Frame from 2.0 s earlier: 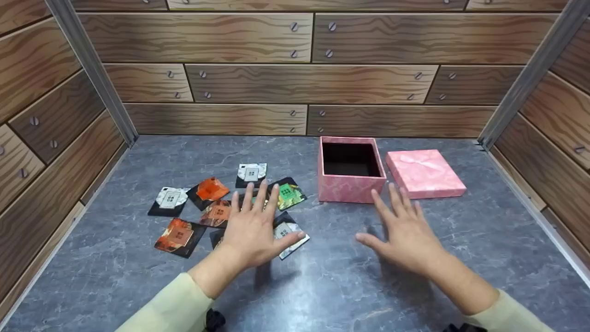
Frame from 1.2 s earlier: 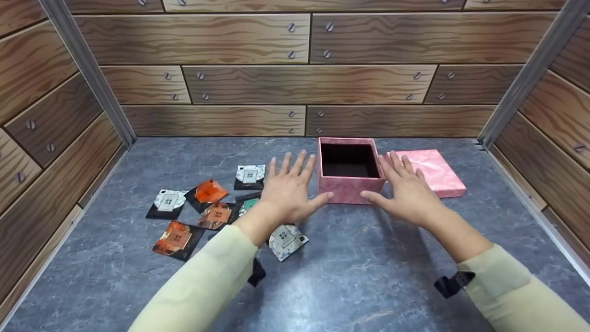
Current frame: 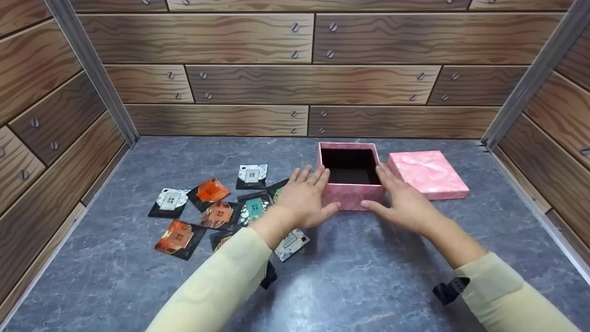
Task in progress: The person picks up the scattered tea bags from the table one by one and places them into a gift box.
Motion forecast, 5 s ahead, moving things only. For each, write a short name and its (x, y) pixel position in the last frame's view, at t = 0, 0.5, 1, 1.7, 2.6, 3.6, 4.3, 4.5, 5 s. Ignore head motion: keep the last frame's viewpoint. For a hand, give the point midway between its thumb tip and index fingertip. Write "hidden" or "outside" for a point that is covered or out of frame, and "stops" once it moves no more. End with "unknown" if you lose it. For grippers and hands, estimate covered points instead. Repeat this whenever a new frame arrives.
open pink gift box: (350, 176) (352, 186) (352, 197) (351, 212) (350, 223) (351, 228) stops
left hand: (341, 190) (340, 201) (339, 215) (336, 235) (340, 248) (339, 254) (332, 243) (305, 214) (214, 177)
right hand: (376, 188) (378, 200) (380, 214) (380, 234) (379, 247) (387, 216) (382, 221) unknown

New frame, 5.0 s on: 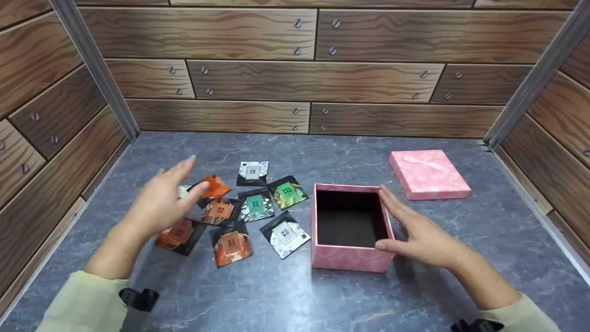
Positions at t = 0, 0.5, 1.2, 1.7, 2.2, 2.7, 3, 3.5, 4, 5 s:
white and black tea bag: (183, 191) (183, 191) (183, 191) (172, 196) (171, 195) (170, 193) (168, 194) (165, 188) (188, 164) (288, 157)
left hand: (215, 173) (181, 186) (180, 189) (183, 194) (182, 195) (181, 195) (178, 193) (174, 185) (191, 164) (284, 159)

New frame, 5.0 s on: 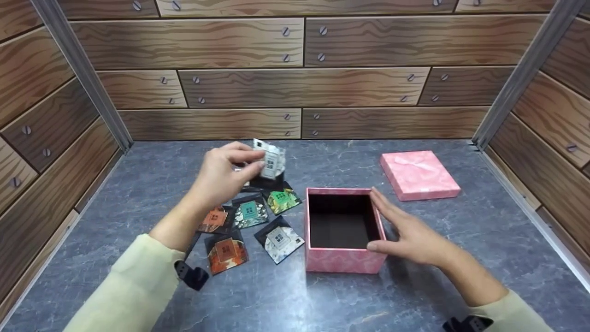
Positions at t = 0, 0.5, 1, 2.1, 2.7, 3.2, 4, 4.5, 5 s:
white and black tea bag: (269, 163) (307, 180) (338, 203) (354, 218) (354, 220) (353, 222) stops
left hand: (274, 165) (311, 180) (340, 203) (358, 221) (359, 225) (353, 231) (359, 225) (348, 232) (353, 224)

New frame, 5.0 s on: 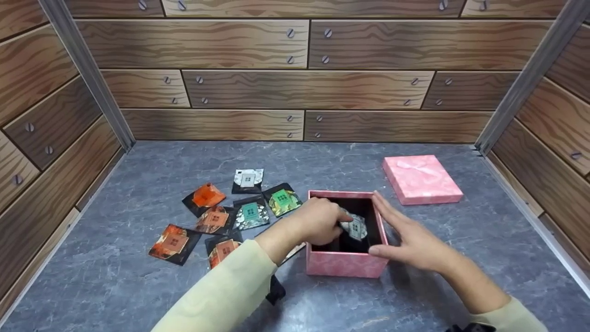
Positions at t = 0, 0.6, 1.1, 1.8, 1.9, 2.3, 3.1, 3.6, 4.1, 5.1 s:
rust-orange and black tea bag: (174, 244) (174, 244) (174, 244) (174, 244) (174, 244) (174, 244) (174, 244) (175, 243) (173, 247) (176, 233)
left hand: (355, 227) (318, 182) (238, 175) (190, 210) (187, 215) (186, 226) (190, 235) (191, 237) (190, 235) (186, 219)

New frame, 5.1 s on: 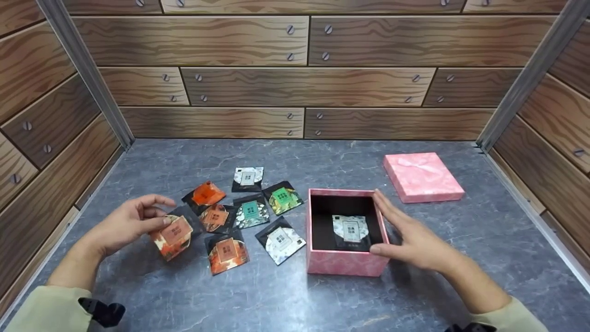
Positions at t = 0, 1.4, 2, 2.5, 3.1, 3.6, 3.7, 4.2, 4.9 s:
rust-orange and black tea bag: (176, 232) (283, 195) (320, 200) (338, 209) (349, 223) (352, 225) stops
left hand: (186, 218) (283, 196) (321, 201) (341, 210) (354, 220) (359, 224) (358, 225) stops

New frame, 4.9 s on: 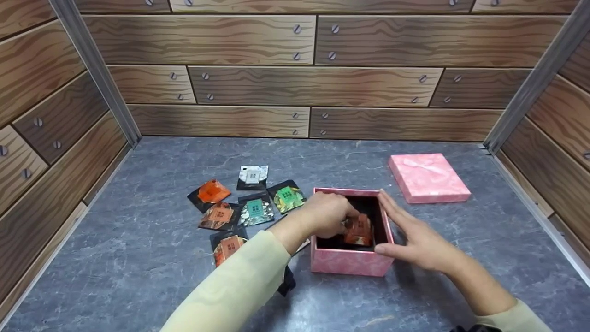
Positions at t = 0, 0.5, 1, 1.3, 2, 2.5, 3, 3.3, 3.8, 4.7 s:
bright orange and black tea bag: (209, 195) (209, 195) (209, 195) (209, 195) (209, 195) (209, 195) (209, 195) (209, 195) (208, 189) (195, 191)
left hand: (361, 228) (363, 217) (334, 183) (297, 168) (234, 167) (218, 184) (215, 190) (216, 191) (218, 193) (212, 192)

